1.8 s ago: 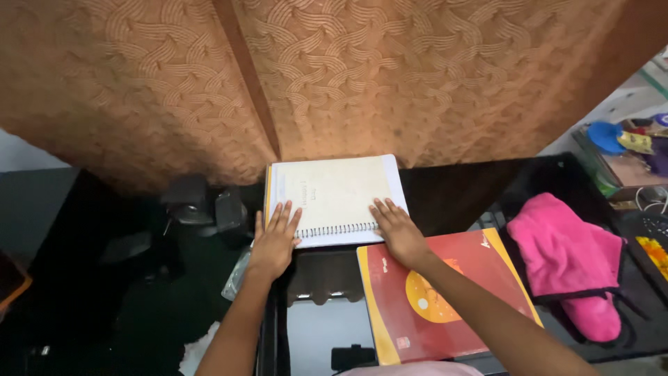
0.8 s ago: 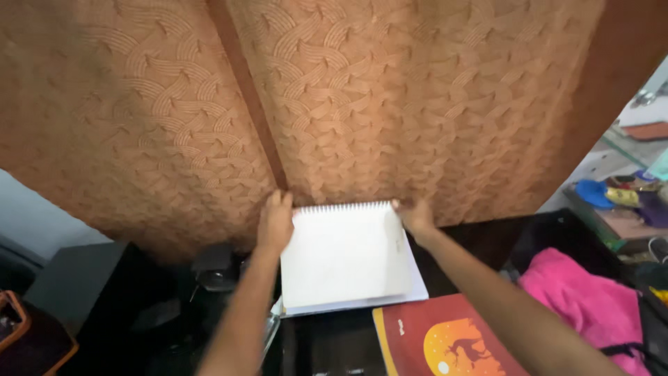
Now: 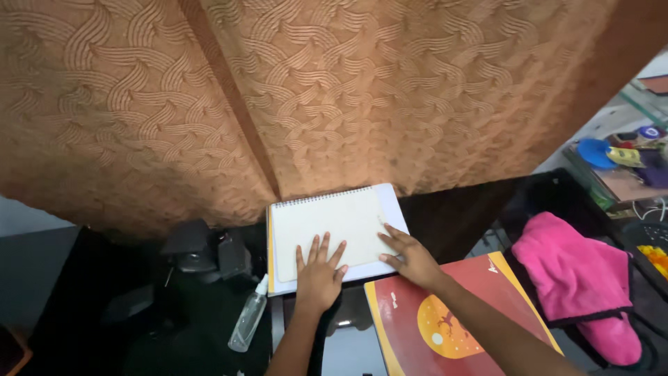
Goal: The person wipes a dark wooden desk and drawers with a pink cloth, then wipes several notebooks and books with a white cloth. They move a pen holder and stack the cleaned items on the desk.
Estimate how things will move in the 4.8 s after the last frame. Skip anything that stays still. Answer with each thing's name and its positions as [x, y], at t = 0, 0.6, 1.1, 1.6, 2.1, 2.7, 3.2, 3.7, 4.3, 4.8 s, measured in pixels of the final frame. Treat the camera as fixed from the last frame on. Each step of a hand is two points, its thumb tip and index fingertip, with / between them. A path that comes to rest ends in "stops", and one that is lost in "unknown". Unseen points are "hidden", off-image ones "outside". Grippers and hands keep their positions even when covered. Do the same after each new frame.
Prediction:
white spiral notebook: [329, 233] [357, 251] stops
red notebook: [457, 322] [457, 322] [457, 322] [449, 311] [449, 313] [469, 328] [562, 293] [479, 316] stops
pink cloth: [574, 277] [591, 288] [462, 331] [598, 305] [593, 301] [585, 292] [653, 256] [496, 337] [494, 329] [608, 270]
left hand: [344, 268]/[344, 243] [396, 350]/[369, 298] [381, 332]/[368, 295] [385, 321]/[366, 320] [399, 321]/[378, 323] [436, 337]/[423, 318] [499, 305]/[535, 292] [434, 371]/[402, 315] outside/[395, 312] [425, 362]/[393, 301]
right hand: [383, 259]/[382, 235] [548, 272]/[567, 237] [423, 367]/[413, 320] [535, 307]/[546, 268] [532, 313]/[544, 272] [537, 307]/[543, 267] [665, 240]/[667, 223] [452, 370]/[440, 331] [461, 368]/[446, 343] [567, 294]/[564, 270]

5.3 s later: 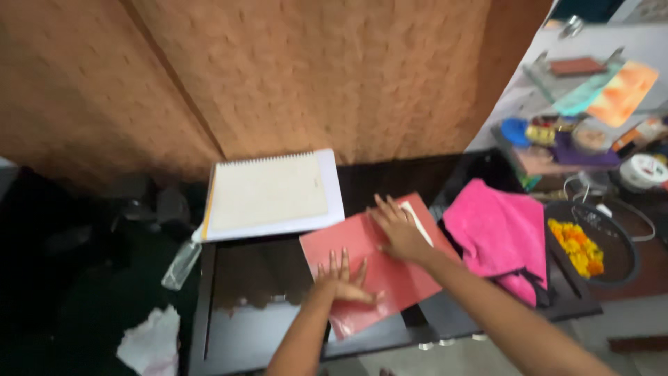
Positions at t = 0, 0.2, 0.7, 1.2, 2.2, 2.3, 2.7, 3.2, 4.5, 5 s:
red notebook: [378, 264] [371, 265] [357, 220] [268, 136] [266, 157] [259, 147] [261, 191] [272, 203] [252, 176] [267, 186]
clear spray bottle: [183, 263] [183, 263] [183, 263] [183, 263] [183, 263] [183, 263] [183, 263] [183, 263] [183, 263] [168, 257]
left hand: [381, 304]/[363, 262] [378, 315]/[361, 269] [325, 238]/[308, 172] [216, 147]/[225, 138] [197, 181]/[207, 170] [209, 190]/[215, 176] [227, 230]/[223, 216] [229, 231]/[235, 224] [255, 220]/[253, 184] [130, 238]/[112, 194]
right hand: [381, 250]/[371, 211] [376, 245]/[361, 203] [371, 215]/[362, 182] [318, 143]/[307, 127] [297, 159]/[298, 160] [290, 144]/[296, 141] [244, 150]/[248, 134] [273, 180]/[278, 157] [273, 195]/[268, 175] [184, 204]/[165, 170]

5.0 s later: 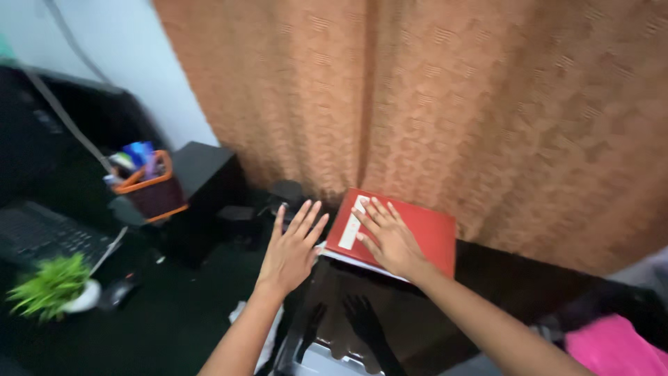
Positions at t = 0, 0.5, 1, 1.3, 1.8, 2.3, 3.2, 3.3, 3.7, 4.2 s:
pink cloth: [618, 349] [618, 349] [618, 349] [618, 349] [618, 349] outside [395, 350] [452, 369] outside [506, 301]
white cloth: [256, 329] [261, 323] [225, 295] [226, 303] [206, 298] [206, 298] [206, 298] hidden hidden hidden
clear spray bottle: [294, 258] [290, 264] [264, 270] stops
left hand: [319, 249]/[325, 214] [254, 329]/[262, 295] [208, 296]/[204, 288] [203, 319]/[202, 300] [238, 247]/[245, 219] [377, 300]/[397, 276] [402, 296]/[409, 276] [402, 297]/[411, 276] [420, 312]/[428, 276] [423, 296]/[425, 267]
right hand: [360, 237]/[356, 208] [302, 267]/[291, 251] [278, 269]/[278, 264] [273, 260]/[272, 257] [266, 256]/[269, 234] [552, 360]/[599, 347] outside/[373, 357] outside/[422, 359] outside/[521, 345] [474, 319]/[469, 290]

